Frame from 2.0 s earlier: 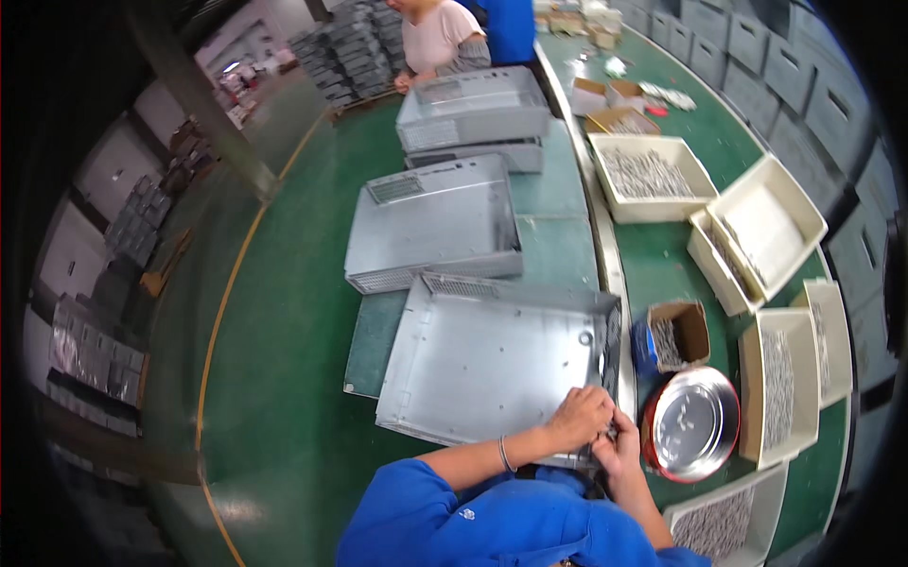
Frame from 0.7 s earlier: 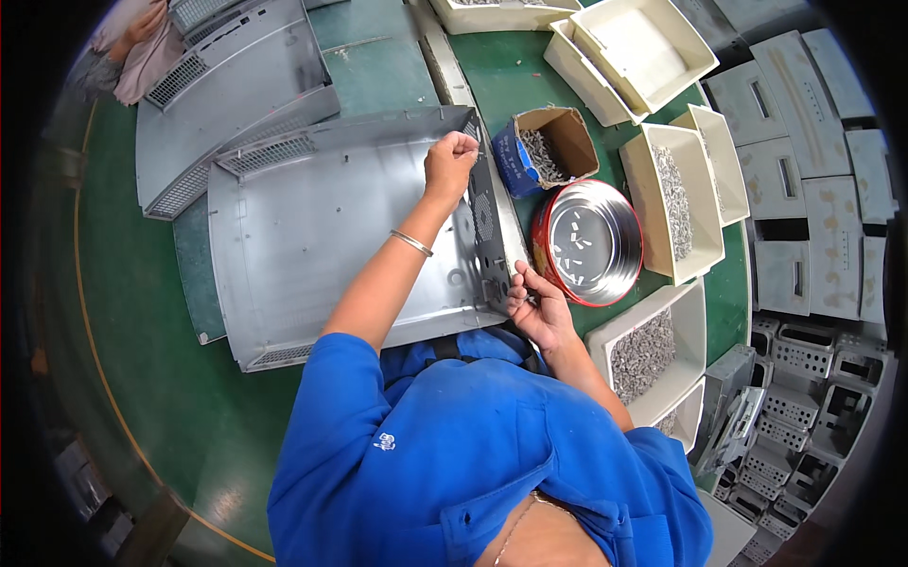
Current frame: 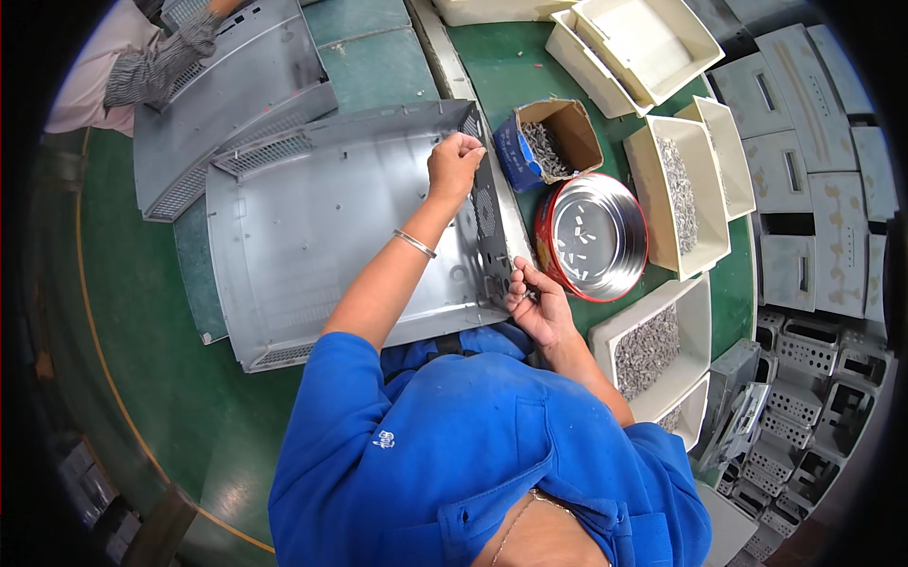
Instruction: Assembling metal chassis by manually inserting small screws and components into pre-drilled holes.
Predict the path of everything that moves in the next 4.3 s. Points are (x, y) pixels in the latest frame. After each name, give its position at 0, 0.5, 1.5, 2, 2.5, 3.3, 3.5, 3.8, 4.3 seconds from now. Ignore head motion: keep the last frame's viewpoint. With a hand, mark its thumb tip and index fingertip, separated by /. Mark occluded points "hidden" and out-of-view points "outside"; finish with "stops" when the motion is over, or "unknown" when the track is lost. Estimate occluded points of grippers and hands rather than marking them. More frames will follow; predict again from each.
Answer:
handful of small metal screws: (532, 293) (530, 294) (488, 269) (483, 298) (447, 317) hidden hidden hidden hidden
left hand: (480, 151)/(478, 150) (481, 145)/(475, 157) (472, 237)/(509, 227) (471, 264)/(504, 253) (433, 287)/(457, 276) (434, 297)/(452, 305) (440, 297)/(458, 306) (444, 293)/(459, 303) (444, 289)/(459, 299)
right hand: (529, 268)/(517, 260) (528, 269)/(515, 260) (558, 258)/(548, 241) (499, 282)/(502, 278) (512, 259)/(506, 254) (493, 284)/(491, 279) (492, 288)/(492, 283) (489, 276)/(490, 272) (488, 274)/(489, 269)

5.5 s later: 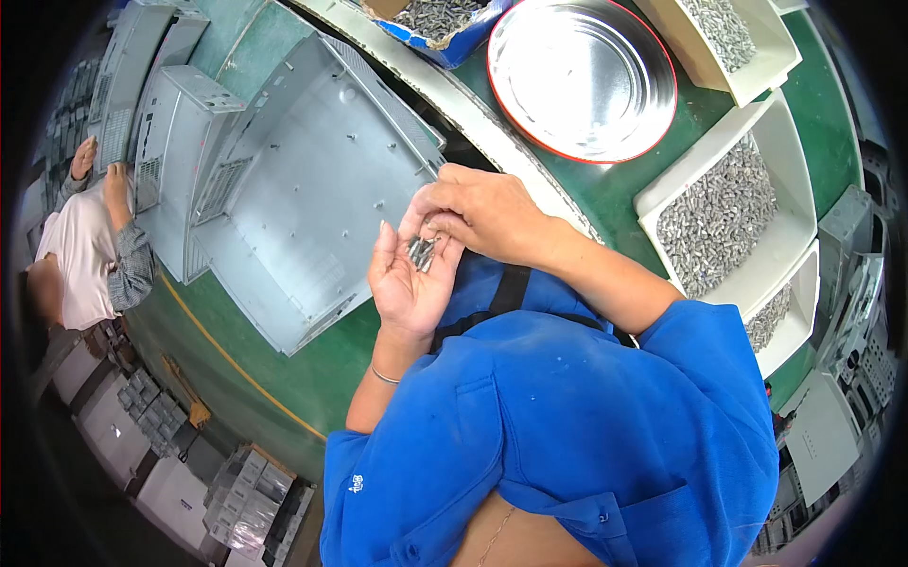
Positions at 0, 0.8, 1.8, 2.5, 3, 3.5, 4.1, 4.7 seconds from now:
handful of small metal screws: (420, 252) (400, 258) (402, 261) (409, 292) (379, 314) (302, 350) (268, 325) (277, 323)
small metal screw: hidden hidden hidden hidden hidden hidden (236, 213) (260, 136)
left hand: (382, 224)/(428, 191) (367, 231)/(401, 203) (371, 237)/(400, 208) (375, 269)/(404, 243) (347, 290)/(382, 275) (272, 328)/(304, 331) (247, 310)/(259, 296) (259, 305)/(270, 297)
right hand: (438, 219)/(431, 209) (473, 199)/(472, 193) (464, 199)/(476, 207) (481, 186)/(491, 201) (380, 278)/(379, 273) (302, 336)/(301, 326) (234, 216)/(234, 212) (253, 131)/(254, 127)

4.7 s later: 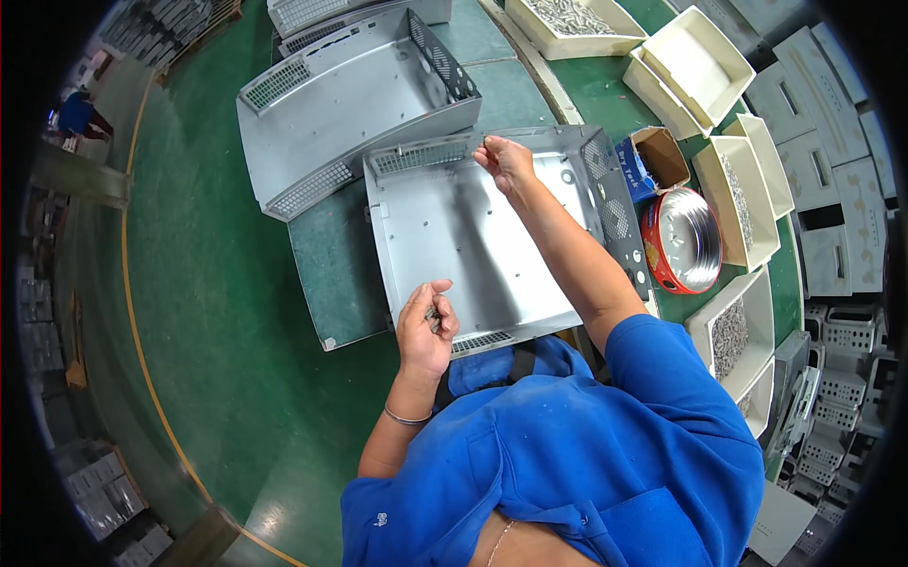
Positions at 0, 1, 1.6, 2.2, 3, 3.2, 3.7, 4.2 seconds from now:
handful of small metal screws: (433, 318) hidden hidden (423, 321) (418, 324) (412, 334) (353, 357) (367, 356)
small metal screw: (480, 147) hidden hidden hidden (490, 168) stops
left hand: (423, 286)/(445, 286) (433, 293)/(453, 290) (428, 300)/(452, 294) (390, 296)/(425, 277) (375, 296)/(414, 285) (376, 303)/(408, 294) (324, 348)/(331, 339) (339, 345)/(349, 336)
right hand: (486, 140)/(484, 138) (489, 135)/(487, 137) (489, 137)/(486, 137) (488, 132)/(477, 140) (413, 315)/(408, 307) (413, 322)/(403, 321) (406, 306)/(403, 303) (400, 305)/(403, 301)

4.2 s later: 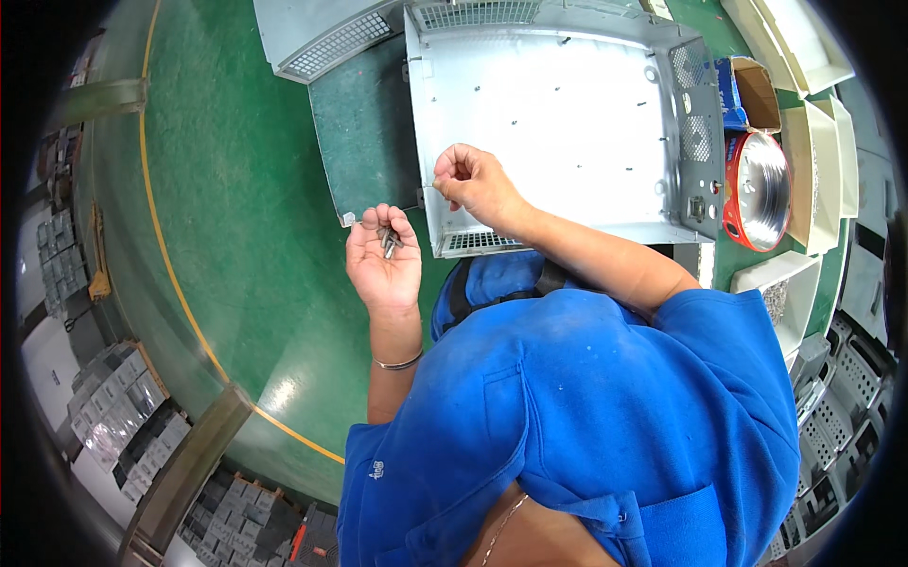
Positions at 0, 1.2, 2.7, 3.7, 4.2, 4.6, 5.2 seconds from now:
handful of small metal screws: (389, 240) (395, 248) (419, 231) (386, 235) (392, 232) stops
left hand: (357, 225)/(369, 216) (362, 233)/(377, 225) (382, 212)/(407, 177) (351, 231)/(361, 199) (353, 226)/(368, 196) unknown
right hand: (436, 181)/(440, 177) (435, 171)/(441, 188) (443, 235)/(442, 227) (484, 237)/(483, 240) (492, 243)/(489, 245) stops

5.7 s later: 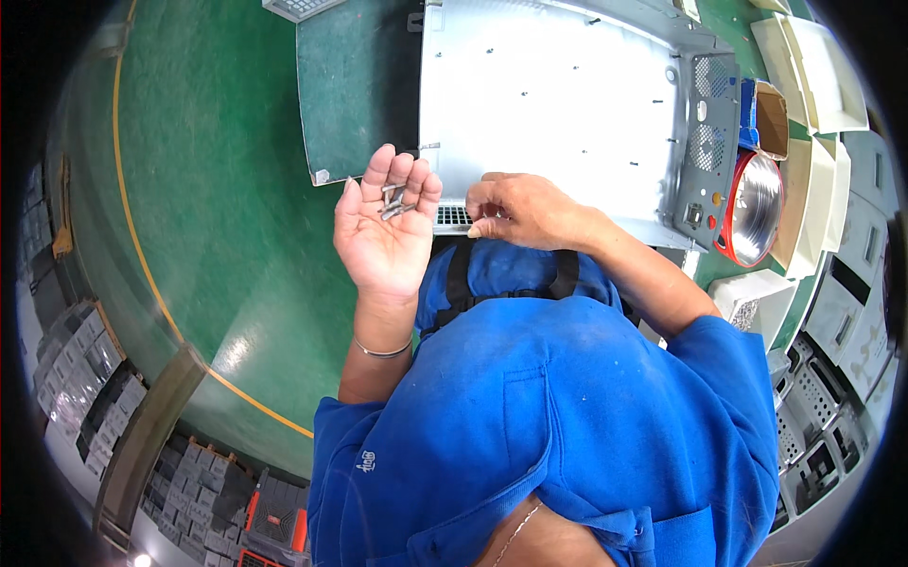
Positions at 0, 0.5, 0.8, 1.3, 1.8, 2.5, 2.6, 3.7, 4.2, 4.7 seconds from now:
handful of small metal screws: (394, 203) (437, 189) (485, 186) (550, 174) (549, 168) (546, 172) (546, 172) (549, 191) (534, 206) hidden
small metal screw: hidden hidden hidden hidden (600, 219) (582, 230) (581, 228) hidden hidden hidden
left hand: (347, 186)/(383, 151) (385, 161)/(444, 127) (450, 142)/(510, 125) (526, 130)/(573, 130) (528, 134)/(569, 135) (522, 138)/(564, 136) (523, 139)/(566, 137) (528, 160)/(568, 158) (512, 172)/(554, 168) (553, 172)/(591, 165)
right hand: (476, 229)/(484, 220) (481, 196)/(486, 188) (501, 196)/(500, 180) (566, 185)/(564, 175) (602, 212)/(595, 209) (584, 230)/(588, 226) (582, 231)/(587, 226) (583, 227)/(593, 229) (582, 220)/(592, 205) (573, 226)/(574, 210)

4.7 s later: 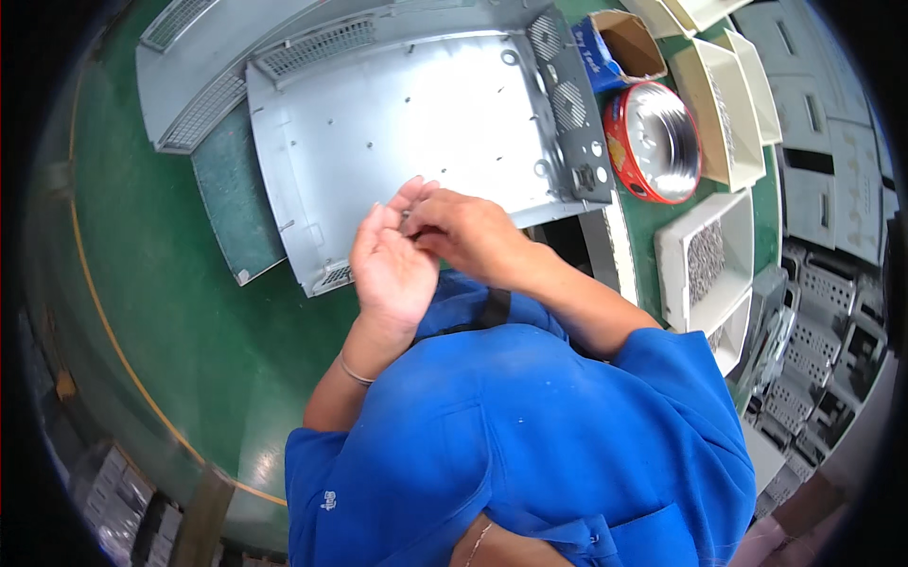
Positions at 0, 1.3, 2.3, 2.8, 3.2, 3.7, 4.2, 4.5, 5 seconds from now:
handful of small metal screws: hidden hidden hidden hidden hidden (470, 209) (418, 233) (426, 251) (381, 300)
small metal screw: hidden (530, 196) (544, 215) (540, 217) hidden hidden hidden hidden hidden
left hand: (377, 206)/(418, 182) (450, 181)/(470, 187) (452, 198)/(473, 198) (458, 194)/(478, 193) (463, 199)/(484, 199) (435, 191)/(468, 164) (369, 222)/(408, 185) (404, 231)/(432, 208) (358, 282)/(381, 258)
right hand: (424, 243)/(417, 229) (535, 198)/(528, 196) (549, 205)/(542, 208) (540, 214)/(540, 210) (542, 220)/(542, 211) (517, 185)/(515, 181) (439, 231)/(426, 214) (443, 249)/(434, 233) (362, 214)/(351, 213)

